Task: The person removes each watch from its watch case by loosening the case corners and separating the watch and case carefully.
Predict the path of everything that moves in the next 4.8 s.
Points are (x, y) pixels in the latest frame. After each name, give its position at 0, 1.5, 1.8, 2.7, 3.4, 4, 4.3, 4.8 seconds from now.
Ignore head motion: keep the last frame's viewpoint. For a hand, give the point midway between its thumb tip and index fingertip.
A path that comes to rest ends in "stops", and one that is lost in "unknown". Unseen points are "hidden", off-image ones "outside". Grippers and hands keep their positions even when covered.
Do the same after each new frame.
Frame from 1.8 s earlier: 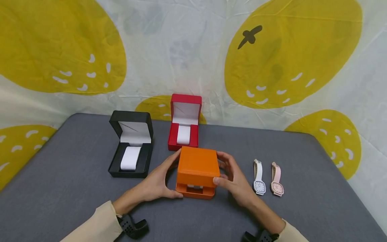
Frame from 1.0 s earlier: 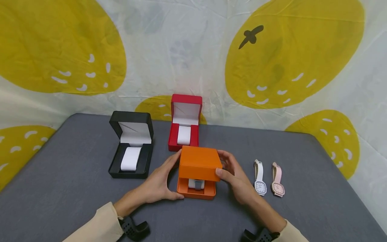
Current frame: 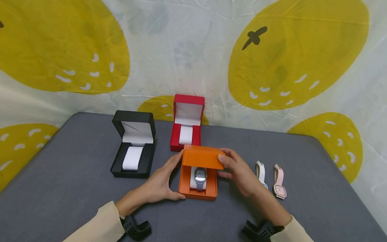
orange watch box: (200, 171) (200, 169) (200, 169) (200, 164) stops
right hand: (223, 154) (223, 149) (221, 155) (223, 151) (224, 150) (225, 150) (222, 155) (220, 177)

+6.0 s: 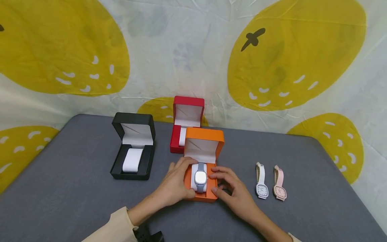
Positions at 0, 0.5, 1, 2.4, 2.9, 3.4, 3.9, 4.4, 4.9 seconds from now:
blue-gray watch: (201, 177) (201, 177) (201, 177) (202, 177) (201, 178) (201, 178) (202, 173) (206, 175) (206, 170)
white watch cushion: (198, 177) (198, 177) (198, 177) (199, 176) (198, 177) (198, 177) (199, 172) (203, 174) (205, 170)
left hand: (199, 178) (200, 179) (200, 178) (201, 177) (201, 178) (202, 179) (202, 174) (206, 176) (207, 171)

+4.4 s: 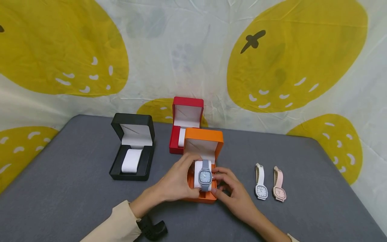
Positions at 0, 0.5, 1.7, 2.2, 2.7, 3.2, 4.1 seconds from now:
blue-gray watch: (205, 176) (206, 171) (219, 179) (223, 183) (225, 185) (224, 194) (242, 215)
white watch cushion: (202, 175) (204, 171) (215, 178) (218, 182) (221, 185) (221, 194) (237, 216)
left hand: (205, 177) (206, 172) (215, 178) (218, 183) (219, 186) (221, 195) (237, 216)
right hand: (215, 186) (215, 185) (224, 178) (222, 181) (220, 184) (220, 193) (238, 211)

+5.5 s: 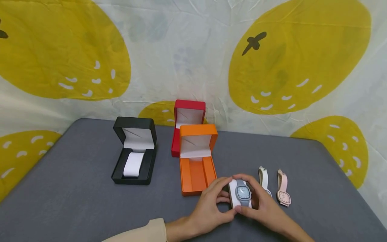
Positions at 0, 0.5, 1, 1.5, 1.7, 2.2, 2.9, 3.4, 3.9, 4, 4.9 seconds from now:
blue-gray watch: (243, 193) (243, 194) (246, 196) (247, 196) (247, 196) (250, 196) (252, 195) (258, 192) (260, 188) (262, 188) (291, 186)
white watch cushion: (239, 194) (238, 196) (239, 196) (239, 196) (238, 197) (239, 197) (239, 196) (238, 193) (238, 193) (238, 192) (217, 170)
left hand: (239, 196) (238, 197) (239, 198) (239, 198) (239, 199) (239, 198) (239, 198) (238, 195) (237, 195) (237, 194) (216, 173)
right hand: (240, 193) (240, 194) (241, 195) (243, 195) (243, 196) (245, 195) (248, 195) (253, 191) (260, 186) (262, 186) (291, 183)

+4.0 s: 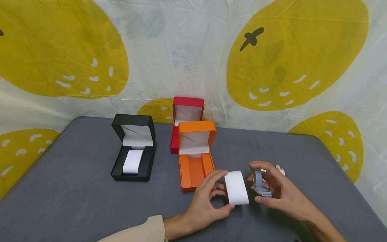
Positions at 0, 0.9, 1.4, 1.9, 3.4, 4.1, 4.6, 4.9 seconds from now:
blue-gray watch: (260, 184) (290, 181) (306, 183) (300, 183) (296, 185) (295, 186) (302, 186) (302, 186)
white watch cushion: (236, 188) (215, 166) (201, 160) (198, 163) (196, 166) stops
left hand: (235, 190) (214, 169) (200, 162) (198, 164) (196, 167) stops
right hand: (260, 182) (288, 179) (303, 180) (299, 181) (294, 184) (298, 177) (266, 180) (233, 180)

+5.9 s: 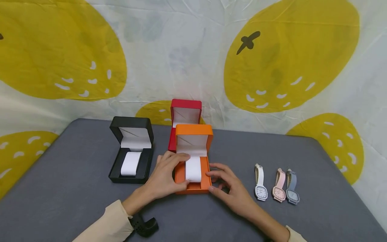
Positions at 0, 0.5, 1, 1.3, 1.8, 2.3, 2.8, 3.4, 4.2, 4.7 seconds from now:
orange watch box: (193, 157) (193, 157) (193, 157) (193, 157) (193, 157) (193, 159) (197, 159) (210, 157) (220, 156) (222, 155)
white watch cushion: (193, 169) (193, 170) (193, 170) (192, 171) (193, 172) (216, 169) stops
left hand: (193, 171) (194, 171) (195, 172) (194, 171) (192, 167) (184, 158) (184, 164) (197, 162) (208, 162) (215, 169)
right hand: (212, 182) (212, 182) (212, 182) (212, 182) (213, 180) (213, 171) (215, 174) (229, 172) (237, 169) (235, 169)

